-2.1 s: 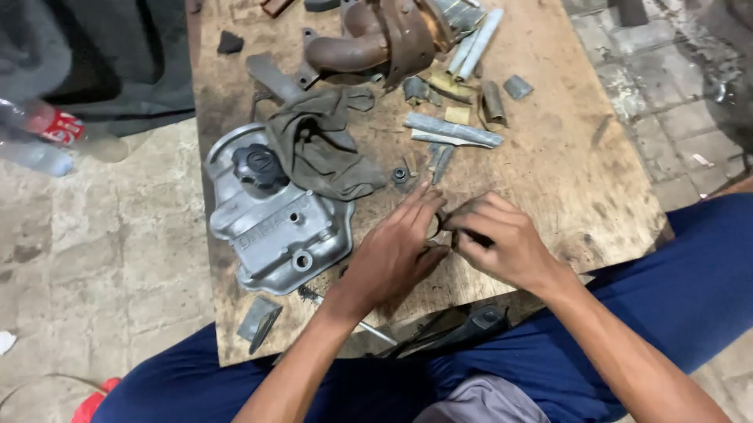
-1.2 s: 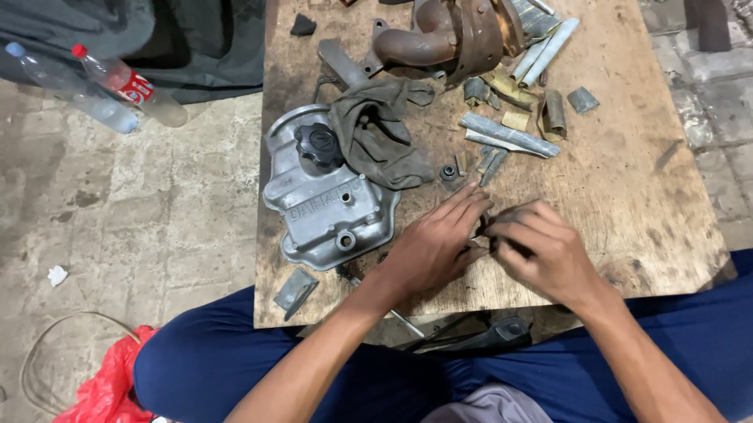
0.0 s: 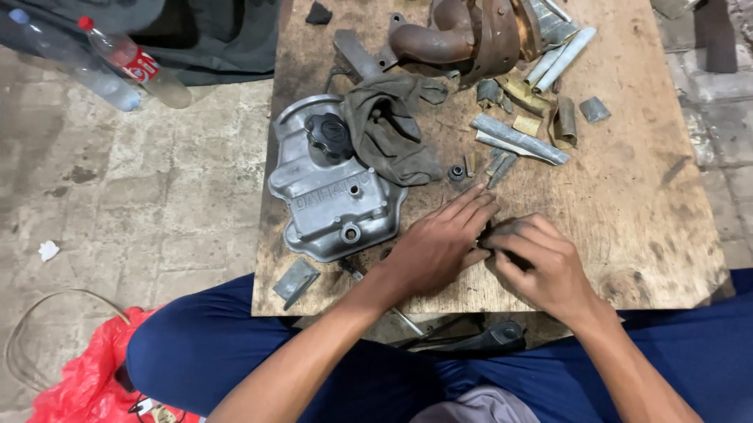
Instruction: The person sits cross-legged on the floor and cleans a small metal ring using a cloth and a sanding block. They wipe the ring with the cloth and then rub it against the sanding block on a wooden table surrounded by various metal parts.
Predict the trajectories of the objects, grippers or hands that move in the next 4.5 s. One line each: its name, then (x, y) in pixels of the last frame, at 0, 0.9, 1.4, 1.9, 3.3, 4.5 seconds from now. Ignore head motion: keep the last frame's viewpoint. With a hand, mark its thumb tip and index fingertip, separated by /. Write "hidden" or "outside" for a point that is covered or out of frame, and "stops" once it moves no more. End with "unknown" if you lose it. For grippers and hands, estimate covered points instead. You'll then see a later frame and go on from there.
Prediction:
grey-brown cloth rag: (391, 129) (391, 129) (391, 129) (391, 129) (391, 129) (449, 170)
folded sandpaper piece: (508, 255) (520, 249) (518, 258) (525, 252) (519, 257) (682, 239)
left hand: (482, 254)/(491, 206) (484, 254)/(493, 204) (484, 257)/(495, 206) (485, 255)/(500, 207) (486, 254)/(498, 207) (475, 241)/(482, 225)
right hand: (494, 246)/(487, 241) (502, 239)/(497, 234) (499, 250)/(494, 245) (508, 243)/(505, 243) (501, 251)/(495, 245) (697, 249)/(696, 240)

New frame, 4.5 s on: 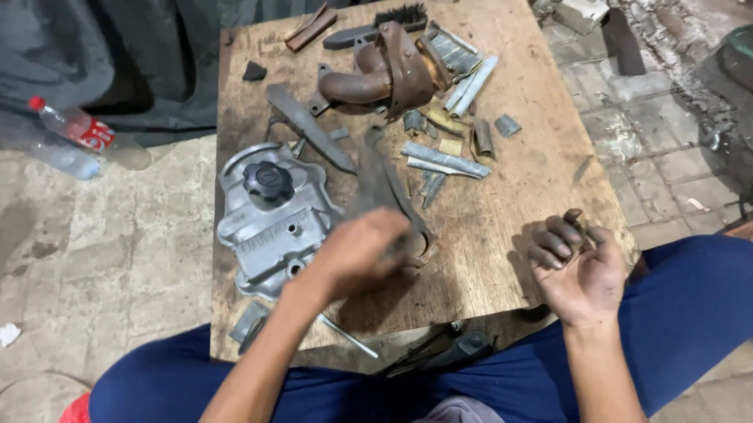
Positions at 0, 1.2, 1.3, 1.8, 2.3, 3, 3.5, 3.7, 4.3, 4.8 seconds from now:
grey-brown cloth rag: (379, 188) (403, 206) (392, 206) (399, 202) (397, 198) (401, 201) (402, 200) (401, 200) (399, 201) (404, 208)
folded sandpaper piece: (574, 221) (554, 228) (552, 227) (549, 232) (553, 234) (544, 238) (538, 238) (535, 239) stops
left hand: (405, 250)/(411, 234) (412, 229)/(407, 243) (428, 250)/(416, 256) (428, 262)/(415, 244) (438, 227)/(419, 238) (440, 248)/(431, 232) (428, 237)/(432, 222) (430, 232)/(428, 222) (432, 229)/(427, 219) (395, 196)/(397, 190)
right hand: (587, 228)/(583, 220) (568, 228)/(555, 217) (566, 228)/(553, 218) (562, 232)/(553, 228) (566, 233)/(558, 230) (556, 239)/(548, 233) (549, 239)/(542, 233) stops

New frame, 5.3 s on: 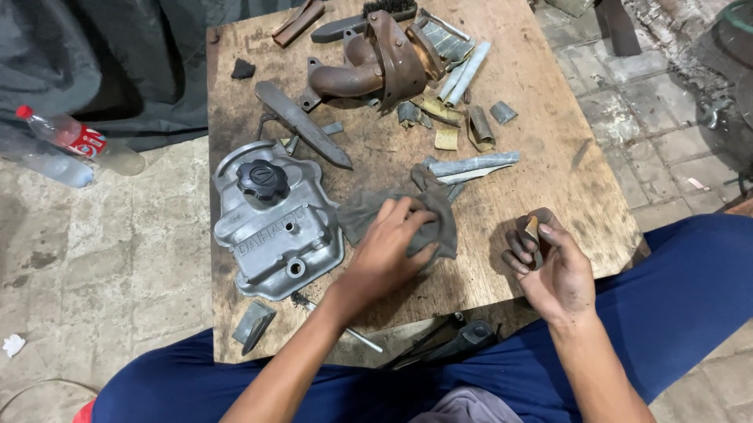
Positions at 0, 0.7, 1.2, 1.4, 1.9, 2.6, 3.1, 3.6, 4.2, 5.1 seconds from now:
grey-brown cloth rag: (414, 214) (422, 218) (410, 202) (406, 193) (396, 197) (399, 197) (405, 199) (388, 203) (390, 201) (393, 211)
folded sandpaper piece: (533, 230) (526, 227) (527, 227) (525, 228) (520, 229) (522, 226) (486, 243) (482, 197) (417, 194) (428, 207)
left hand: (432, 246)/(434, 221) (431, 261)/(431, 226) (429, 207)/(418, 195) (396, 181)/(400, 177) (419, 212)/(397, 185) (379, 192)/(383, 186) (387, 204)/(399, 192) (360, 191)/(382, 192) (364, 186)/(382, 162) (380, 205)/(385, 189)
right hand: (544, 230)/(536, 223) (537, 227)/(532, 222) (537, 226)/(533, 220) (536, 228)/(530, 224) (532, 229)/(528, 226) (533, 228)/(530, 224) (496, 239)/(492, 232) (451, 189)/(450, 182) (420, 206)/(406, 206) (418, 222)/(407, 215)

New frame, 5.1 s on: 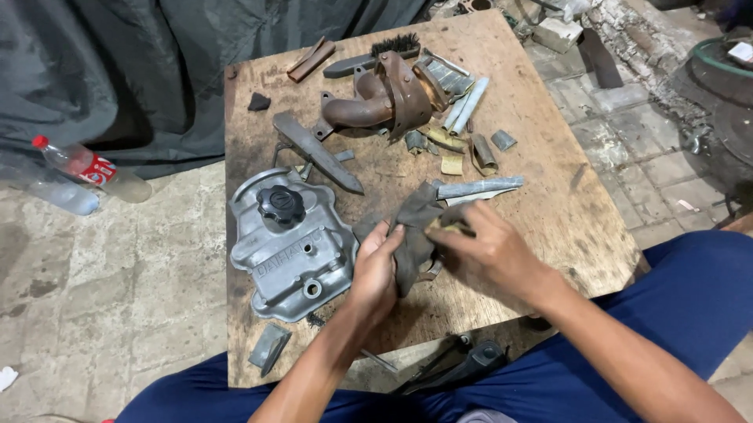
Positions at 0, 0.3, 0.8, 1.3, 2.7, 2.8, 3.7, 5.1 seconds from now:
grey-brown cloth rag: (409, 233) (412, 231) (409, 231) (415, 233) (414, 232) (418, 232) (413, 229) (427, 231)
folded sandpaper piece: (447, 228) (466, 203) (490, 200) (484, 208) (447, 210) (467, 189) (458, 220) (474, 244)
left hand: (398, 227)/(401, 212) (393, 226)/(394, 213) (389, 220)/(389, 203) (399, 221)/(398, 206) (400, 223)/(396, 216) (403, 224)/(398, 215) (412, 246)/(413, 232) (447, 251)/(439, 215)
right hand: (437, 242)/(427, 236) (463, 213)/(455, 210) (473, 202)/(465, 194) (465, 206)/(462, 201) (429, 231)/(420, 217) (444, 201)/(434, 195) (455, 215)/(449, 212) (448, 244)/(442, 240)

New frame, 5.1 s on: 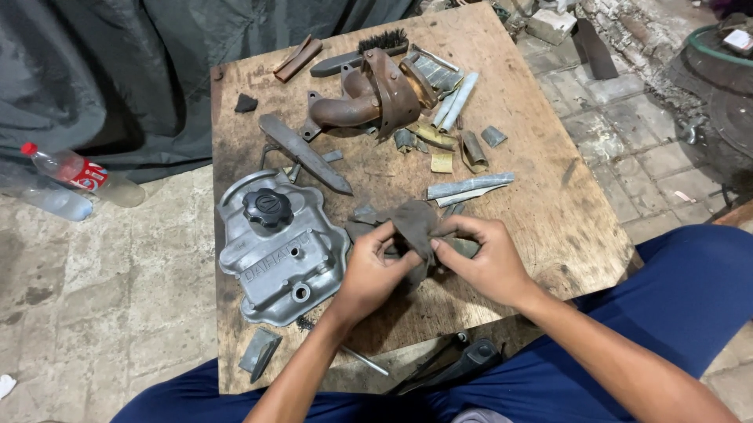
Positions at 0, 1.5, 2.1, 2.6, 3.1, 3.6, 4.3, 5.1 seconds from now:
grey-brown cloth rag: (412, 233) (417, 253) (410, 268) (425, 272) (425, 266) (425, 274) (305, 210) (398, 248)
folded sandpaper piece: (459, 246) (456, 256) (450, 250) (449, 250) (456, 254) (449, 253) (461, 245) (441, 249)
left hand: (432, 253)/(424, 217) (423, 250)/(425, 287) (424, 237)/(433, 261) (416, 248)/(441, 230) (445, 267)/(441, 249) (418, 248)/(434, 267) (253, 187)/(279, 183) (419, 256)/(411, 212)
right hand: (433, 246)/(427, 242) (446, 255)/(427, 257) (451, 242)/(435, 250) (452, 241)/(437, 244) (443, 257)/(429, 256) (450, 242)/(433, 246) (468, 229)/(451, 230) (436, 250)/(424, 240)

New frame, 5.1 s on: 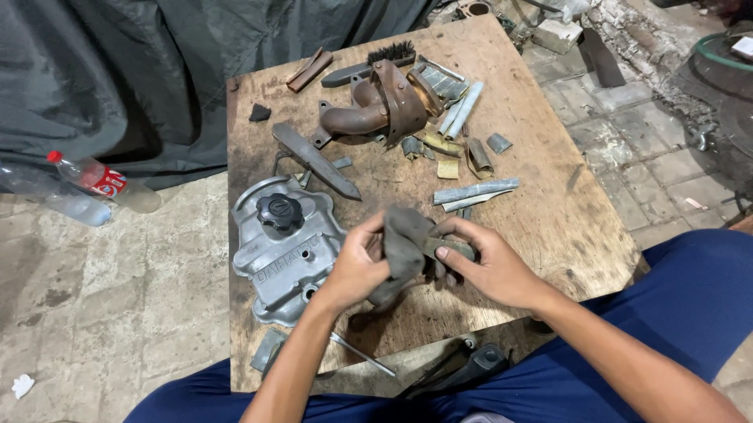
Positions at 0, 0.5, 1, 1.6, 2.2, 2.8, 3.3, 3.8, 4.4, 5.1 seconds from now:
grey-brown cloth rag: (402, 249) (407, 253) (382, 239) (315, 187) (338, 191) stops
folded sandpaper piece: (445, 249) (444, 246) (450, 234) (459, 227) (488, 213) (474, 242) (451, 260) (432, 269) (425, 270) (461, 243)
rusty metal ring with bracket arm: (379, 308) (379, 308) (379, 308) (379, 308) (422, 257) (412, 258) (405, 264) (396, 263) (399, 257) (394, 255)
left hand: (423, 256)/(415, 213) (410, 249)/(414, 262) (371, 216)/(377, 230) (349, 222)/(354, 216) (434, 288)/(397, 244) (434, 292)/(404, 244) (428, 288)/(405, 245) (428, 288)/(409, 238) (420, 291)/(411, 235) (422, 291)/(410, 235)
right hand: (440, 250)/(428, 240) (447, 246)/(424, 235) (467, 237)/(442, 215) (470, 227)/(451, 210) (470, 220)/(476, 211) (465, 256)/(471, 256) (451, 272)/(447, 271) (442, 281)/(437, 279) (436, 282)/(430, 281) (456, 257)/(448, 252)

